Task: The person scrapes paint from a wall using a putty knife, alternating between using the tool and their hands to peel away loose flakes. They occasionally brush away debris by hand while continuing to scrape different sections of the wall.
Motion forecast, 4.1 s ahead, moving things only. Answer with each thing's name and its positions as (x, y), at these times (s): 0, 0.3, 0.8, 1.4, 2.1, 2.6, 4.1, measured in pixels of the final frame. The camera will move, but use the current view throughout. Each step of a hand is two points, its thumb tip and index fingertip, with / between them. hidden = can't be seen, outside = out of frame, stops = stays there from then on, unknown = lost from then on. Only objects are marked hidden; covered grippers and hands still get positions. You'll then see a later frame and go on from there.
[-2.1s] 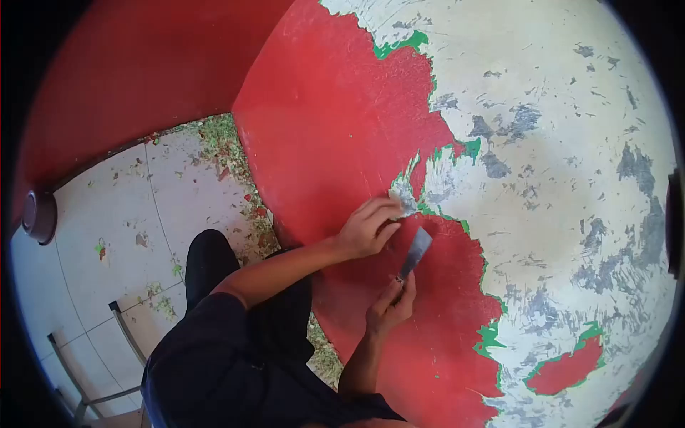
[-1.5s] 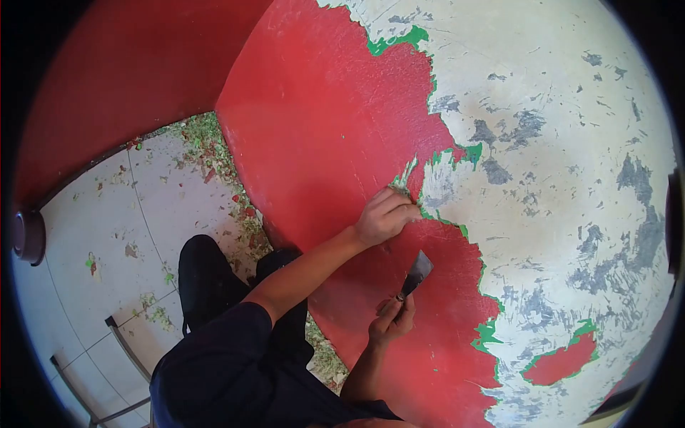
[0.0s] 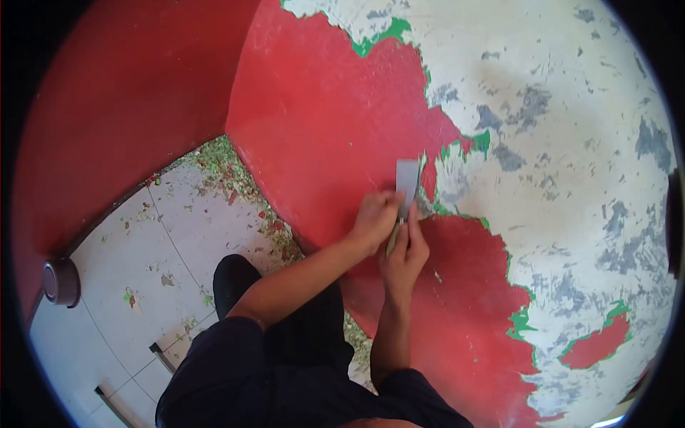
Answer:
metal putty knife: (404, 203) (401, 208) (392, 210) (405, 182) (401, 207) (407, 189) (410, 175)
left hand: (398, 197)/(408, 212) (397, 191)/(408, 205) (393, 206)/(400, 218) (404, 180)/(408, 199) (402, 200)/(403, 218) (408, 184)/(410, 200) (412, 174)/(411, 191)
right hand: (403, 233)/(409, 210) (404, 229)/(411, 205) (388, 242)/(400, 218) (396, 219)/(413, 197) (395, 237)/(412, 215) (400, 221)/(418, 197) (403, 208)/(419, 185)

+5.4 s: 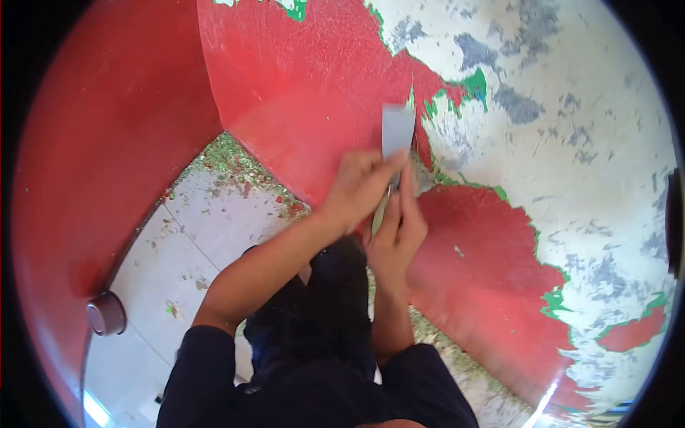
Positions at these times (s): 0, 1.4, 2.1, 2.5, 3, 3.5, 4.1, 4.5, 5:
metal putty knife: (394, 160) (400, 170) (402, 126) (404, 102) (553, 285) (538, 305) (534, 305) (474, 238) (419, 190)
left hand: (400, 150)/(406, 170) (405, 167)/(411, 192) (407, 122)/(411, 151) (411, 110)/(413, 137) (488, 160)/(447, 102) (491, 203)/(489, 139) (461, 192)/(499, 163) (377, 191)/(396, 186) (420, 178)/(442, 187)
right hand: (395, 193)/(408, 158) (403, 211)/(409, 183) (402, 177)/(402, 144) (410, 155)/(416, 119) (539, 304)/(564, 291) (523, 314)/(549, 312) (523, 311)/(541, 316) (471, 263)/(485, 234) (424, 216)/(430, 185)

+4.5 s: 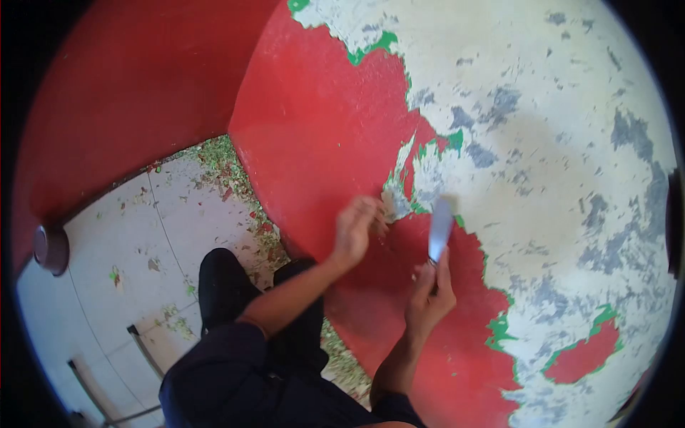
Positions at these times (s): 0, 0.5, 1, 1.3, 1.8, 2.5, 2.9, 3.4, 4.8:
metal putty knife: (437, 248) (399, 208) (399, 174) (391, 170) (392, 176) (395, 158) (398, 158) (473, 208) (486, 322)
left hand: (368, 202)/(381, 204) (402, 200)/(416, 211) (400, 172)/(413, 185) (392, 161)/(406, 186) (396, 165)/(405, 192) (399, 151)/(408, 179) (400, 148)/(408, 179) (420, 121)/(414, 111) (402, 133)/(399, 131)
right hand: (432, 267)/(445, 247) (401, 225)/(410, 203) (395, 200)/(403, 182) (389, 199)/(397, 179) (387, 202)/(397, 183) (385, 193)/(398, 175) (387, 195)/(400, 175) (461, 229)/(480, 212) (476, 331)/(484, 312)

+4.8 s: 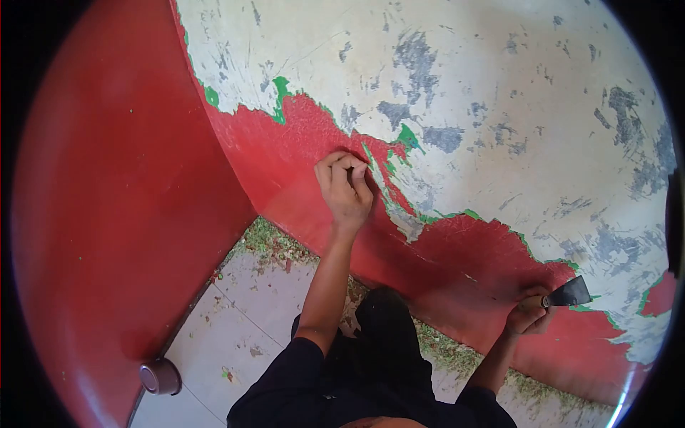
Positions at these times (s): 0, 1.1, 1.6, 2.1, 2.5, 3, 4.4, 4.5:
metal putty knife: (555, 297) (550, 299) (549, 298) (550, 300) (550, 300) (550, 300) (389, 218) (381, 204)
left hand: (359, 162)/(356, 161) (391, 190)/(379, 187) (381, 209)/(377, 209) (381, 185)/(375, 185) (393, 205)/(380, 202) (383, 206)/(369, 199) (389, 215)/(415, 218) (380, 206)/(407, 213)
right hand: (545, 315)/(552, 283) (537, 314)/(544, 286) (538, 313)/(537, 291) (538, 313)/(544, 283) unknown

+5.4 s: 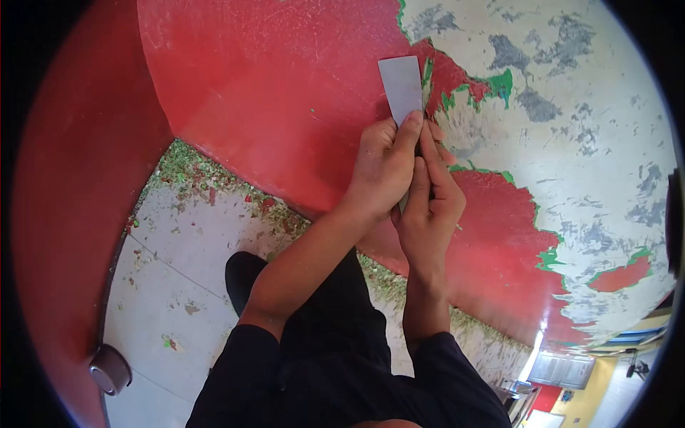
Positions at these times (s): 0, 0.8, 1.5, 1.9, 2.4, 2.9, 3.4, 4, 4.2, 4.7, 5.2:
metal putty knife: (409, 120) (411, 142) (418, 149) (410, 110) (421, 124) (416, 101) (417, 93) (417, 94) (423, 118) (413, 69) (415, 133)
left hand: (413, 112)/(436, 135) (409, 132)/(425, 151) (416, 144)/(434, 168) (397, 110)/(424, 130) (411, 111)/(419, 132) (419, 97)/(418, 130) (405, 79)/(412, 108) (410, 87)/(414, 119) (414, 92)/(419, 124) (408, 72)/(412, 108) (408, 110)/(412, 142)
right hand: (423, 174)/(423, 141) (417, 185)/(426, 151) (418, 194)/(435, 160) (412, 166)/(433, 128) (408, 182)/(441, 146) (384, 161)/(432, 123) (408, 159)/(441, 123) (403, 166)/(435, 123) (419, 176)/(448, 138) (384, 150)/(422, 103) (400, 184)/(441, 147)

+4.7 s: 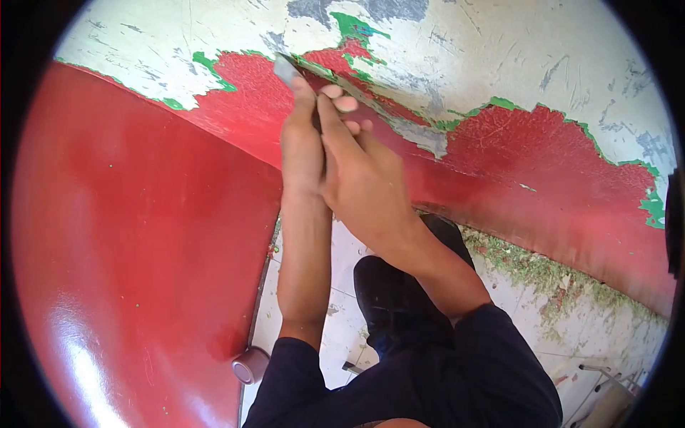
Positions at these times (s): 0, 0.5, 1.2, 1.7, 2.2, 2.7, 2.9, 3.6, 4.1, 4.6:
metal putty knife: (301, 86) (359, 123) (360, 131) (333, 100) (360, 136) (339, 99) (367, 135) (369, 131) (373, 135) (354, 121)
left hand: (300, 90)/(347, 103) (343, 107)/(384, 125) (357, 116)/(396, 141) (324, 91)/(370, 111) (351, 113)/(388, 140) (320, 90)/(369, 116) (361, 121)/(395, 150) (366, 118)/(402, 148) (370, 121)/(401, 151) (346, 110)/(386, 142)
right hand: (326, 158)/(328, 103) (367, 177)/(372, 126) (374, 172)/(371, 131) (361, 155)/(355, 114) (366, 168)/(369, 133) (370, 153)/(370, 116) (381, 171)/(380, 137) (382, 173)/(388, 136) (380, 175)/(385, 140) (370, 160)/(374, 123)

